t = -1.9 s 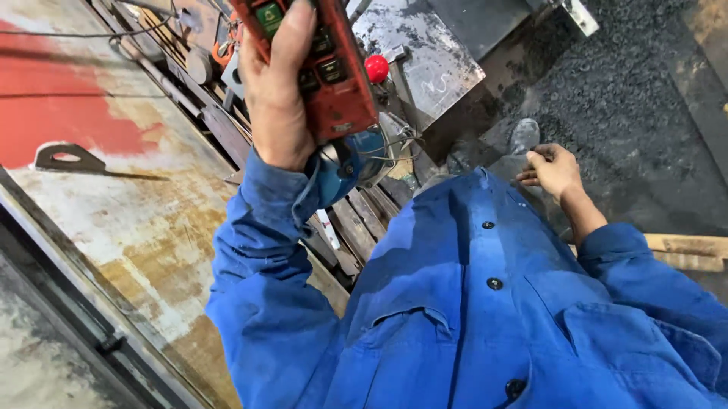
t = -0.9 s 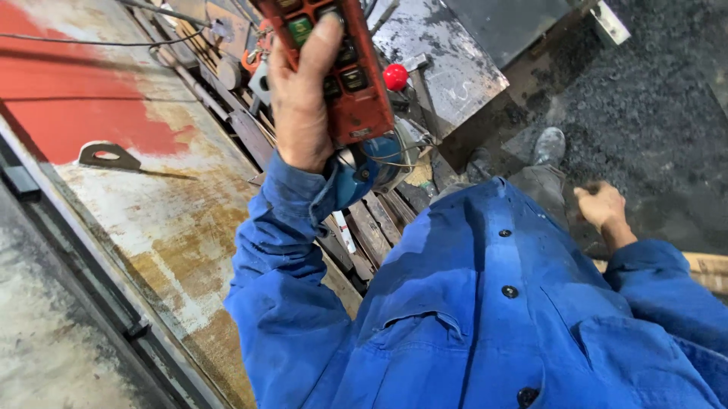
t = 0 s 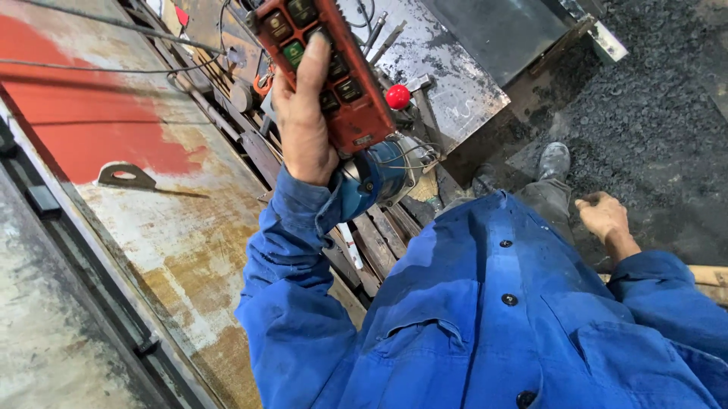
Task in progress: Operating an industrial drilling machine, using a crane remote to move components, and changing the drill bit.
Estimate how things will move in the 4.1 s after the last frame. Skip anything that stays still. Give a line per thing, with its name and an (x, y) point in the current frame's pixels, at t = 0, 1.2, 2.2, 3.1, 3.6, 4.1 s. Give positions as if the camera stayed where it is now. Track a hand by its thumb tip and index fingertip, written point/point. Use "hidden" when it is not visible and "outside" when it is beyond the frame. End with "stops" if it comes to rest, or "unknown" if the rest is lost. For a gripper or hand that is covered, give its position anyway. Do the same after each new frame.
red crane remote control: (324, 70) (317, 79) (516, 141) (587, 66) hidden hidden
green and blue magnetic drill machine: (370, 165) (370, 165) (370, 165) (370, 165) (359, 97) (336, 83)
left hand: (314, 49)/(323, 33) (281, 60)/(288, 38) (527, 136)/(521, 117) (428, 173)/(399, 176) (405, 85)/(368, 71) (376, 127)/(360, 120)
right hand: (577, 201)/(587, 198) (582, 203)/(595, 202) (564, 180)/(559, 150) (578, 93)/(591, 100) unknown

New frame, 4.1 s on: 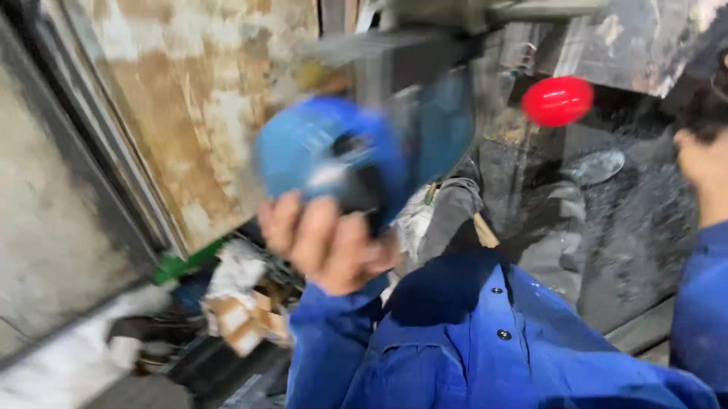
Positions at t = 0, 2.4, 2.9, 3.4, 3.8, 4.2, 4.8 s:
green and blue magnetic drill machine: (398, 80) outside stops
L-shaped hex key: hidden hidden outside (452, 61) (475, 101) (486, 110) (450, 101)
left hand: (367, 238)/(355, 217) outside outside (447, 64)/(452, 64) (464, 128)/(465, 122) (473, 124)/(473, 118) (427, 96)/(424, 93)

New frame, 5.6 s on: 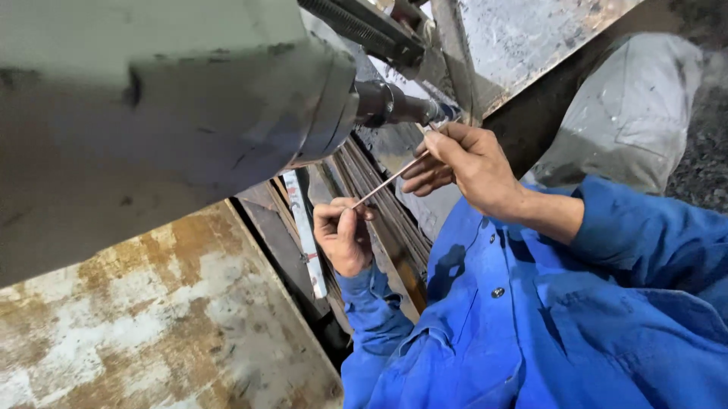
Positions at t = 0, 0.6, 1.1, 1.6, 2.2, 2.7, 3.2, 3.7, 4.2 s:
L-shaped hex key: (392, 178) (375, 180) (368, 173) (382, 160) (387, 165) (410, 137) (438, 104) (472, 62) (464, 81)
large twist drill bit: (450, 111) (450, 111) (450, 111) hidden hidden hidden hidden (434, 102) (489, 146)
left hand: (348, 213)/(342, 214) (341, 214)/(334, 216) (350, 196)/(338, 189) (405, 179)/(393, 136) (383, 173)/(360, 98) (405, 170)/(367, 121) (377, 180)/(356, 149) (440, 79)/(437, 73) (483, 120)/(489, 135)
right hand: (434, 138)/(420, 152) (432, 132)/(418, 154) (422, 134)/(415, 152) (402, 145)/(404, 87) (387, 131)/(396, 107) (389, 131)/(400, 114) (441, 120)/(442, 82) (504, 43)/outside (497, 62)/(505, 15)

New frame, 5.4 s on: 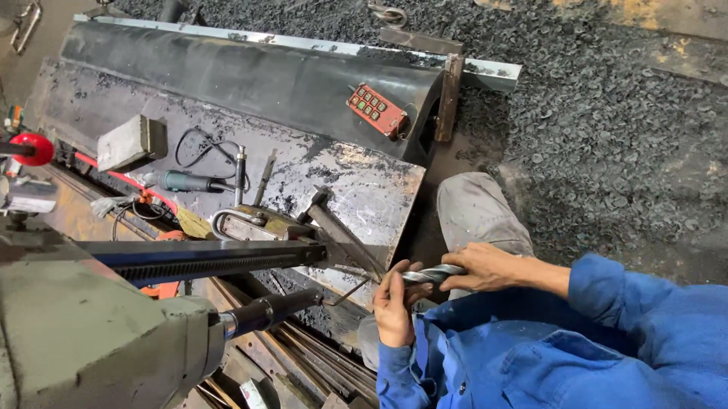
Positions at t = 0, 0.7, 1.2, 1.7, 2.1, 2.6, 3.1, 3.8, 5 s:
large twist drill bit: (432, 276) (425, 263) (430, 263) (429, 264) (431, 264) (430, 265) (425, 263) (446, 234) (439, 248)
left hand: (397, 277)/(407, 263) (387, 267)/(397, 247) (391, 267)/(398, 250) (396, 270)/(402, 249) (406, 269)/(409, 252) (399, 267)/(403, 248) (396, 265)/(407, 248) (452, 276)/(450, 260) (456, 282)/(455, 275)
right hand: (445, 289)/(448, 269) (443, 283)/(438, 283) (443, 280)/(444, 273) (447, 276)/(447, 284) (452, 274)/(447, 287) (442, 286)/(442, 278) (441, 269)/(440, 275) (436, 250)/(439, 246) (433, 254)/(430, 249)

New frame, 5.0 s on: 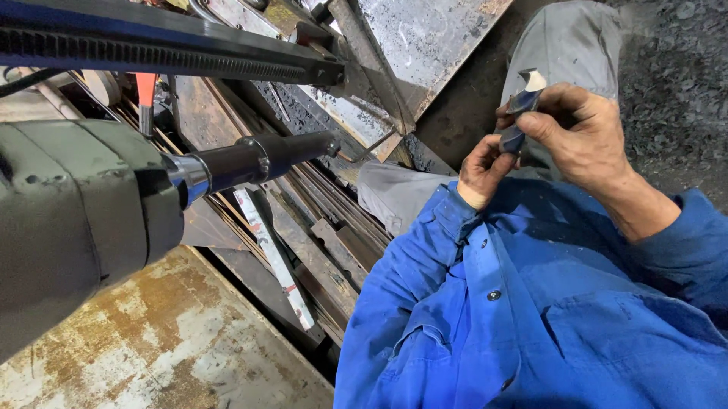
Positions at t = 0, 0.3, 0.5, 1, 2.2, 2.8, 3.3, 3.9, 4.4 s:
large twist drill bit: (520, 110) (519, 115) (518, 117) (512, 127) (502, 124) (497, 110) (499, 82) (485, 32) (464, 26)
left hand: (511, 157)/(513, 147) (505, 157)/(514, 152) (502, 155)/(516, 151) (495, 154)/(507, 138) (495, 140)/(524, 181) (472, 89)/(494, 119) (471, 62)/(499, 90) (458, 21)/outside (437, 18)/(485, 53)
right hand: (523, 120)/(519, 112) (517, 127)/(531, 115) (510, 135)/(534, 119) (502, 149)/(529, 125) (494, 120)/(511, 88) (498, 117)/(513, 93) (498, 104)/(517, 78) (484, 58)/(496, 29) (454, 51)/(468, 17)

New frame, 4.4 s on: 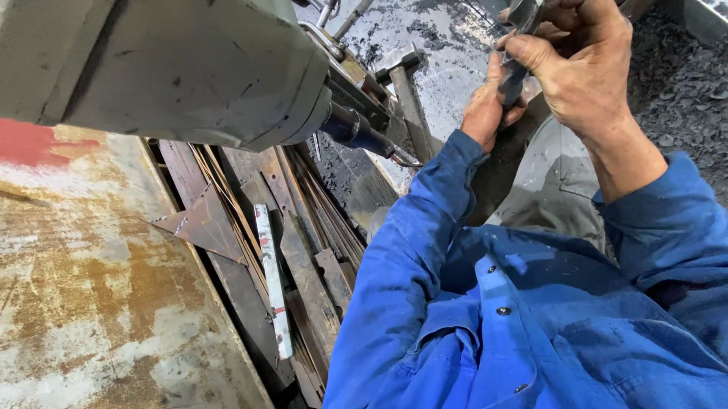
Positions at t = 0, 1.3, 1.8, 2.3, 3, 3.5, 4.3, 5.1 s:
large twist drill bit: (516, 51) (507, 61) (527, 70) (522, 92) (526, 99) (531, 99) stops
left hand: (489, 58)/(520, 93) (479, 67)/(507, 64) (486, 88)/(517, 108) (482, 97)/(500, 120) (516, 114)/(508, 92) (516, 116)/(514, 93) (516, 115)/(515, 92) (526, 115)/(522, 90)
right hand: (518, 43)/(536, 14) (506, 60)/(531, 28) (526, 64)/(520, 48) (521, 91)/(512, 73) (508, 114)/(515, 90) (515, 115)/(522, 92) (510, 114)/(516, 92) (514, 113)/(522, 89)

